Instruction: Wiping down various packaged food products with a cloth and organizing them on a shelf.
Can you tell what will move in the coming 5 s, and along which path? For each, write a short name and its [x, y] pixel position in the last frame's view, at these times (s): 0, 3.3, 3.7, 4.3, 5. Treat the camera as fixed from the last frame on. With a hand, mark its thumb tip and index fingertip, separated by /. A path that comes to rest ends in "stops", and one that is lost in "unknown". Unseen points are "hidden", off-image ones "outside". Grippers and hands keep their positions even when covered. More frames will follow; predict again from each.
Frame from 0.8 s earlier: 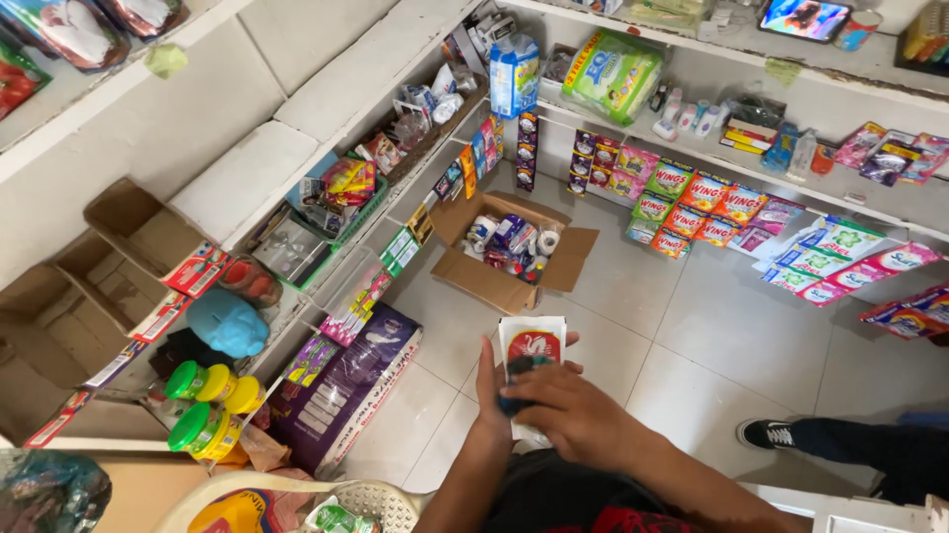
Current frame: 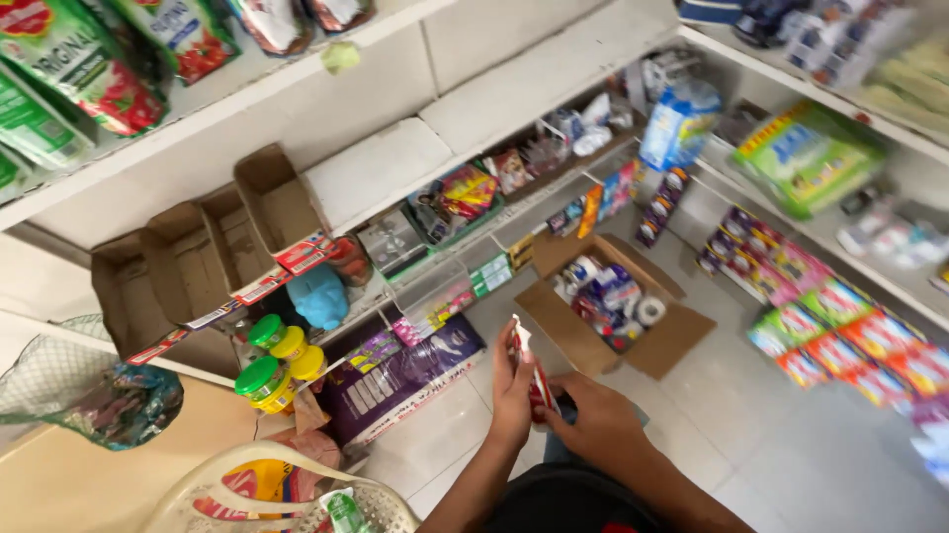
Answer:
blue and dark grey cloth: [560, 410] outside outside [421, 525] [350, 456]
right hand: [543, 416]/[551, 392] outside outside outside [299, 459]/[295, 458]

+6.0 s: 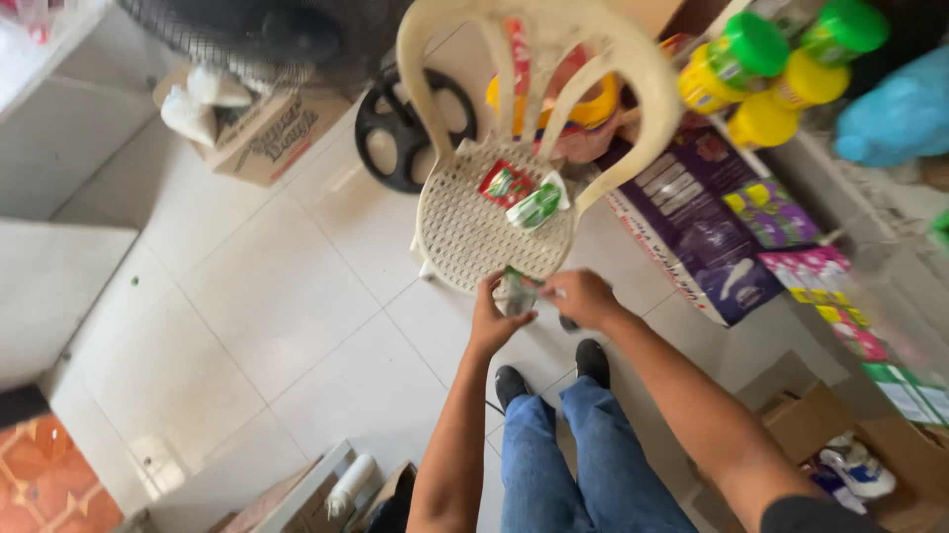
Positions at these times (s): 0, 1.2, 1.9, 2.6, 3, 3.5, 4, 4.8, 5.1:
green Del Monte pineapple tidbits pouch: [516, 292] outside outside outside outside outside outside outside outside
blue and dark grey cloth: [569, 318] outside outside outside outside outside outside outside outside
left hand: [536, 312]/[503, 270] outside outside outside outside outside outside outside outside
right hand: [550, 297]/[544, 295] outside outside outside outside outside outside outside outside

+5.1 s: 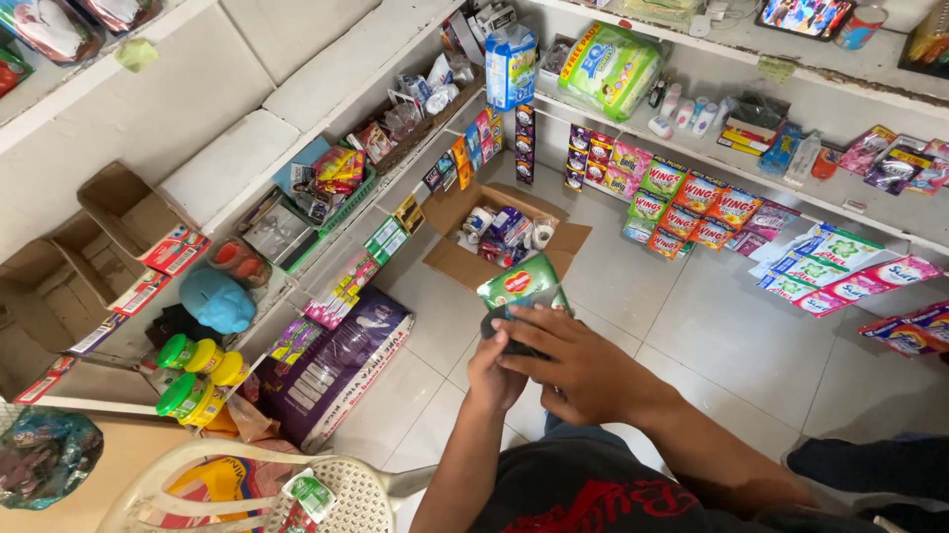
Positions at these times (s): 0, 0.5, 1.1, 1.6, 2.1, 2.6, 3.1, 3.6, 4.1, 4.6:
green Del Monte pineapple tidbits pouch: [525, 296] [540, 301] [528, 304] [529, 311] [542, 343] [517, 313] [531, 317] [527, 332] [530, 336] [525, 329]
blue and dark grey cloth: [512, 326] [514, 331] [519, 342] [528, 338] [553, 309] [504, 338] [527, 341] [534, 336] stops
left hand: [500, 336]/[516, 301] [496, 328]/[528, 302] [487, 331]/[513, 299] [488, 332]/[504, 289] [508, 321]/[549, 314] [468, 311]/[513, 301] [496, 323]/[516, 295] [502, 323]/[517, 291] [512, 325]/[525, 296] [497, 322]/[514, 291]
right hand: [531, 375]/[498, 361] [515, 386]/[498, 331] [520, 384]/[498, 346] [516, 399]/[500, 340] [533, 334]/[538, 297] [553, 365]/[498, 347] [526, 368]/[518, 321] [536, 356]/[524, 312] [522, 363]/[531, 313] [530, 364]/[531, 317]

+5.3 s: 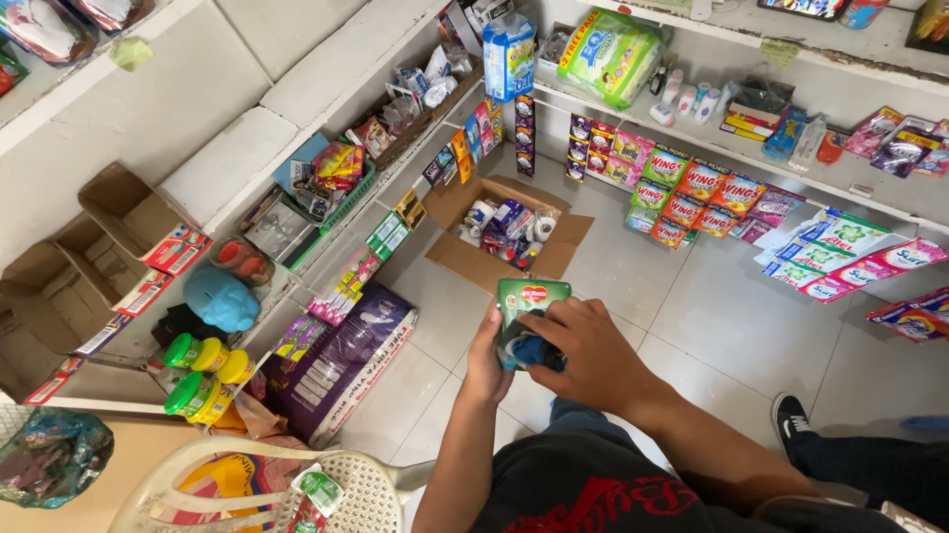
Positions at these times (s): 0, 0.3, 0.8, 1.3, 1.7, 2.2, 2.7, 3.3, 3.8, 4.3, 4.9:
green Del Monte pineapple tidbits pouch: [529, 317] [530, 319] [530, 323] [528, 314] [532, 315] [503, 310] [500, 302] [515, 332] [513, 330] [533, 309] [535, 311]
blue and dark grey cloth: [531, 345] [543, 333] [544, 328] [528, 345] [532, 343] [547, 308] [527, 329] [538, 314] [532, 328] [528, 326] [523, 351]
left hand: [495, 313]/[514, 282] [503, 316]/[519, 281] [511, 316]/[525, 282] [499, 313]/[512, 280] [504, 315]/[516, 284] [487, 308]/[486, 289] [486, 306]/[481, 287] [467, 309]/[535, 303] [464, 304]/[528, 303] [487, 302]/[538, 303] [481, 292]/[539, 295]
right hand: [523, 369]/[520, 321] [535, 353]/[533, 306] [533, 351]/[536, 301] [529, 367]/[518, 316] [532, 362]/[522, 315] [547, 324]/[545, 287] [529, 351]/[518, 309] [530, 337]/[527, 289] [532, 348]/[515, 309] [535, 343]/[504, 317] [538, 355]/[513, 365]

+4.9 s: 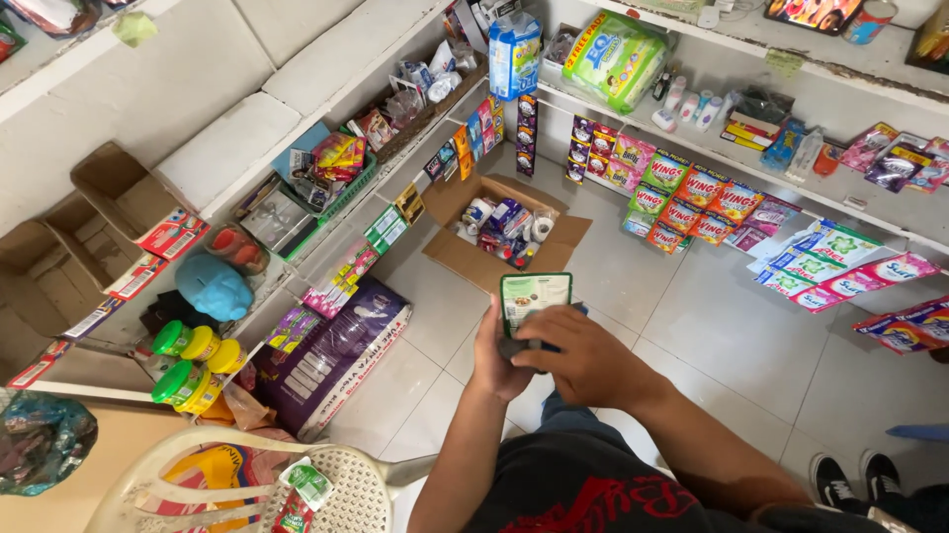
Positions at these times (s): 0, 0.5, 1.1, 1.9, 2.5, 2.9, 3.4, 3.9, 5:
green Del Monte pineapple tidbits pouch: [534, 308] [532, 309] [519, 313] [539, 328] [538, 317] [539, 319] [532, 316] [509, 312] [529, 314]
blue and dark grey cloth: [522, 346] [519, 352] [551, 314] [536, 344] [583, 314] [534, 353] [531, 361] [554, 359] [574, 345]
left hand: [481, 287]/[538, 292] [483, 290]/[531, 293] [474, 293]/[517, 295] [505, 303]/[540, 309] [483, 301]/[537, 305] [494, 298]/[544, 305] [479, 291]/[532, 296] [457, 289]/[510, 288] [488, 295]/[529, 294]
right hand: [537, 351]/[512, 360] [531, 362]/[516, 373] [532, 367]/[524, 381] [540, 341]/[546, 355] [528, 364]/[536, 377] [535, 351]/[544, 369] [530, 385]/[547, 384] [528, 364]/[534, 350] [535, 352]/[546, 348]

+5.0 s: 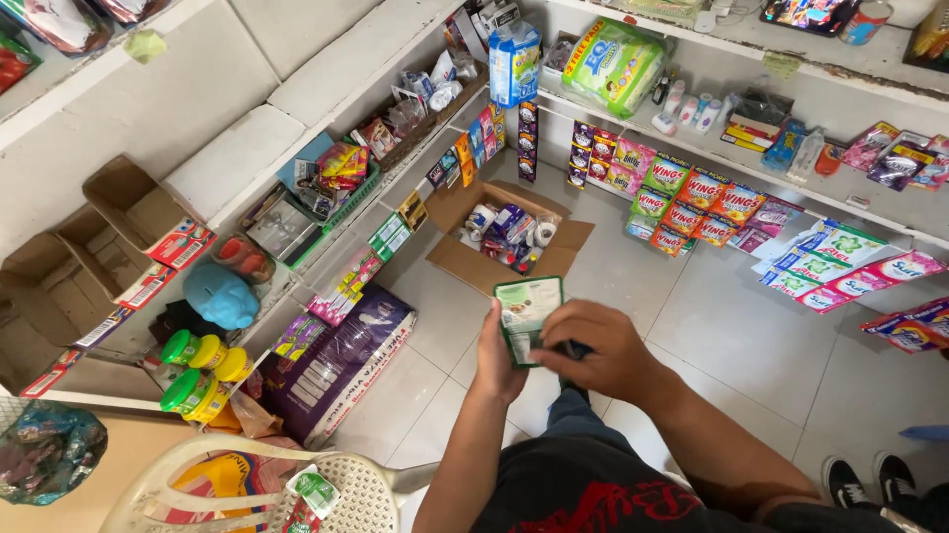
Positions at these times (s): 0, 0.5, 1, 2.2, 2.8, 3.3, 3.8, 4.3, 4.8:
green Del Monte pineapple tidbits pouch: [529, 317] [515, 307] [514, 311] [529, 308] [506, 220] [326, 169] [62, 49] [57, 49] [44, 34]
blue and dark grey cloth: [572, 346] [506, 344] [504, 356] [543, 334] [548, 235] [382, 165] [140, 57] hidden hidden
left hand: [489, 298]/[530, 297] [463, 291]/[519, 297] [467, 289]/[519, 298] [485, 289]/[531, 294] [462, 214]/[506, 206] [338, 199]/[294, 189] [133, 86]/[32, 50] [117, 64]/[53, 33] [140, 73]/[68, 31]
right hand: [534, 353]/[545, 349] [522, 361]/[492, 339] [520, 378]/[497, 363] [528, 343]/[512, 324] [525, 235]/[541, 235] [356, 183]/[352, 166] [110, 56]/[104, 42] [98, 68]/[96, 42] [103, 51]/[91, 21]

